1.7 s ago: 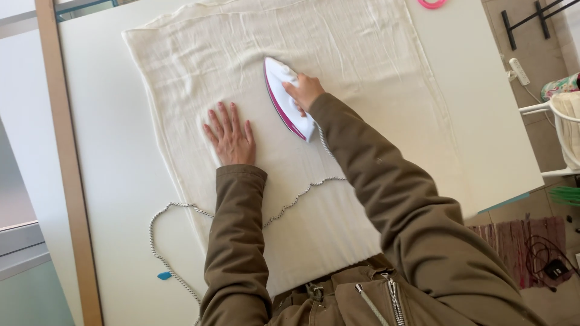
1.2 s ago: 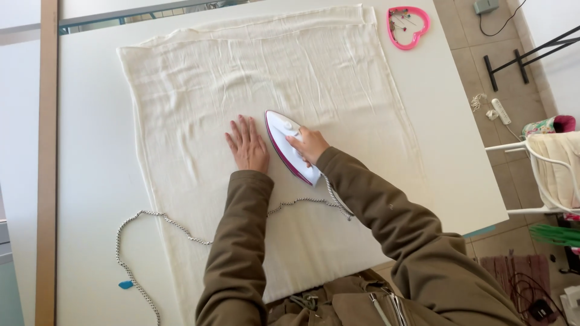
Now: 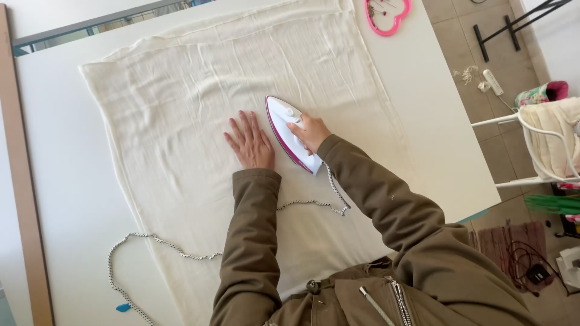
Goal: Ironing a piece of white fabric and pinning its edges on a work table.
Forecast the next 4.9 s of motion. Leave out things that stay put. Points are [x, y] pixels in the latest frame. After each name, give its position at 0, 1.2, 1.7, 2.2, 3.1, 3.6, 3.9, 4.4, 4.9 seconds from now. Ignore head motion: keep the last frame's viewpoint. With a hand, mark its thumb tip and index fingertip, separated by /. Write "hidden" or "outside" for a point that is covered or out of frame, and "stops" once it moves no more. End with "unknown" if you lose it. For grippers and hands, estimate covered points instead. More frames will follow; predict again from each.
white and magenta iron: [291, 135] [306, 111] [316, 107] [318, 103] [337, 95] [349, 91] [353, 91] [361, 92] [410, 103]
left hand: [261, 128]/[250, 109] [264, 127]/[251, 108] [263, 126]/[249, 108] [293, 108]/[287, 88] [296, 107]/[286, 87] [297, 108]/[287, 88] [296, 108]/[286, 88] [297, 110]/[287, 89] [289, 113]/[273, 94]
right hand: [286, 122]/[294, 122] [303, 100]/[312, 107] [313, 95]/[321, 102] [315, 90]/[321, 97] [335, 83]/[341, 92] [346, 77]/[351, 85] [352, 78]/[356, 87] [361, 77]/[365, 86] [419, 92]/[416, 96]

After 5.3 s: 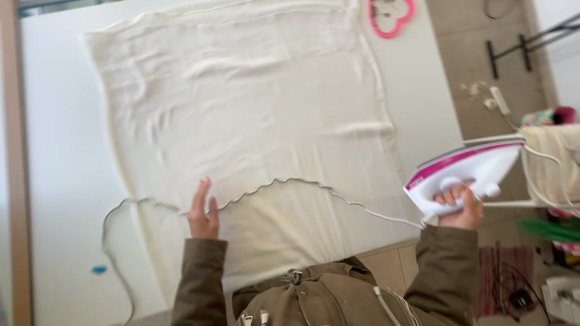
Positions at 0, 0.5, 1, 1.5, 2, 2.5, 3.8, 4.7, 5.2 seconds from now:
white and magenta iron: [462, 174] [413, 195] [287, 251] [72, 272] [74, 247] [40, 264] stops
white fabric: [254, 136] [254, 136] [254, 136] [254, 136] [254, 136] [254, 136] [275, 171] [283, 178] [295, 168]
left hand: [213, 195]/[207, 177] [232, 209]/[233, 191] outside outside outside [196, 297]/[175, 279] [231, 273]/[214, 256] [152, 131]/[147, 136] [140, 112]/[137, 112]
right hand: [465, 191]/[465, 192] [442, 213]/[433, 205] [323, 255]/[311, 239] [113, 283]/[98, 277] [99, 263]/[88, 249] [273, 201]/[274, 182] [370, 227]/[375, 205] [368, 97]/[382, 74] [378, 77]/[392, 55]

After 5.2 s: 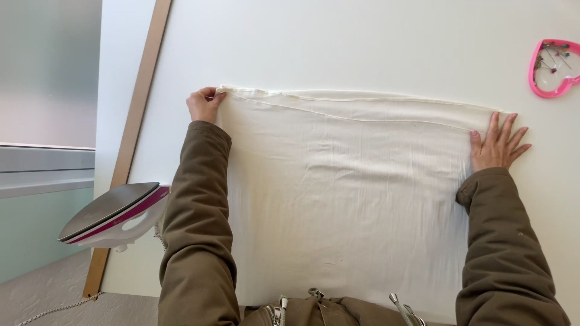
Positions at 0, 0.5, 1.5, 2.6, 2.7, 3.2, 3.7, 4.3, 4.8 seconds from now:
white and magenta iron: [118, 216] [118, 216] [118, 216] [118, 216] [118, 216] [118, 216] [118, 216] [120, 236] [173, 298]
white fabric: [349, 195] [342, 201] [329, 221] stops
left hand: [220, 92]/[217, 90] [216, 100]/[211, 94] [318, 202]/[335, 182] [232, 156]/[211, 137] [265, 155]/[257, 129] [264, 152]/[249, 128] [248, 219]/[225, 202] outside outside
right hand: [472, 131]/[496, 112] [465, 131]/[491, 112] [343, 220]/[336, 191] [436, 167]/[449, 141] [411, 171]/[416, 142] [420, 168]/[433, 142] [400, 161]/[417, 136] [128, 287]/[121, 264] outside

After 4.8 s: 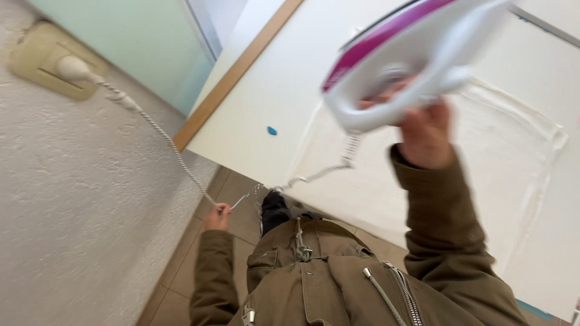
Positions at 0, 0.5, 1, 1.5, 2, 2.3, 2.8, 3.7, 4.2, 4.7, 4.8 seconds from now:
white and magenta iron: [408, 63] outside [381, 150] [383, 110] [377, 72] [386, 117] [375, 86] [376, 77] [385, 97] [383, 86] [385, 91]
left hand: [227, 205]/[228, 206] outside/[133, 25] [267, 96]/[254, 105] [344, 147]/[342, 115] [347, 140]/[340, 113] [346, 80]/[364, 54] [353, 54]/[368, 30] [353, 53]/[371, 32] [361, 66]/[374, 45] [371, 63]/[378, 46] [372, 63]/[378, 45]
right hand: [409, 111]/[407, 90] outside [386, 154]/[386, 148] [386, 111]/[385, 109] [383, 62]/[389, 71] [391, 104]/[394, 111] [381, 67]/[385, 75] [386, 56]/[390, 65] [392, 80]/[395, 88] [392, 69]/[395, 79] [394, 71]/[396, 81]

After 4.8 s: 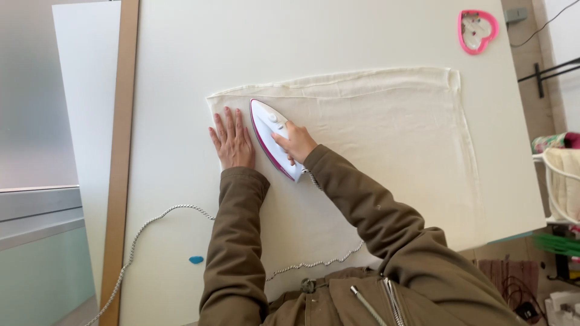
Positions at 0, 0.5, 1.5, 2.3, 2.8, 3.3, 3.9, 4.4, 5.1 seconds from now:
white and magenta iron: [276, 139] [278, 136] [286, 134] [301, 136] [308, 140] [310, 139] [319, 140] [322, 138] [337, 138]
left hand: [244, 128]/[237, 108] [247, 126]/[238, 107] [259, 133]/[250, 113] [260, 132]/[251, 112] [259, 132]/[249, 113] [278, 132]/[270, 110] [277, 133]/[268, 113] stops
right hand: [270, 132]/[279, 132] [273, 128]/[281, 129] [284, 133]/[293, 133] [299, 131]/[306, 132] [305, 132]/[313, 131] [308, 133]/[316, 136] [316, 133]/[323, 134] [323, 130]/[329, 131] [336, 129]/[341, 133]

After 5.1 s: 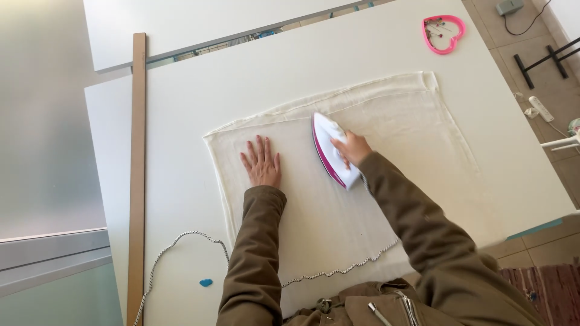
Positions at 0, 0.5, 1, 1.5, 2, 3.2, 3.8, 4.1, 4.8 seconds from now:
white and magenta iron: [334, 150] [339, 155] [342, 152] [345, 143] [352, 138] [366, 139] [378, 146] [375, 138] [383, 118]
left hand: [278, 154]/[265, 138] [308, 149]/[300, 130] [308, 149]/[300, 131] [309, 149]/[301, 131] [310, 148]/[301, 130] [340, 147]/[332, 128] [352, 140]/[350, 122] stops
right hand: [331, 142]/[338, 145] [335, 146]/[342, 150] [338, 142]/[344, 145] [344, 138]/[352, 141] [351, 132]/[357, 137] [364, 128]/[370, 134] [378, 138]/[383, 143] [376, 130]/[379, 133] [385, 110]/[390, 118]

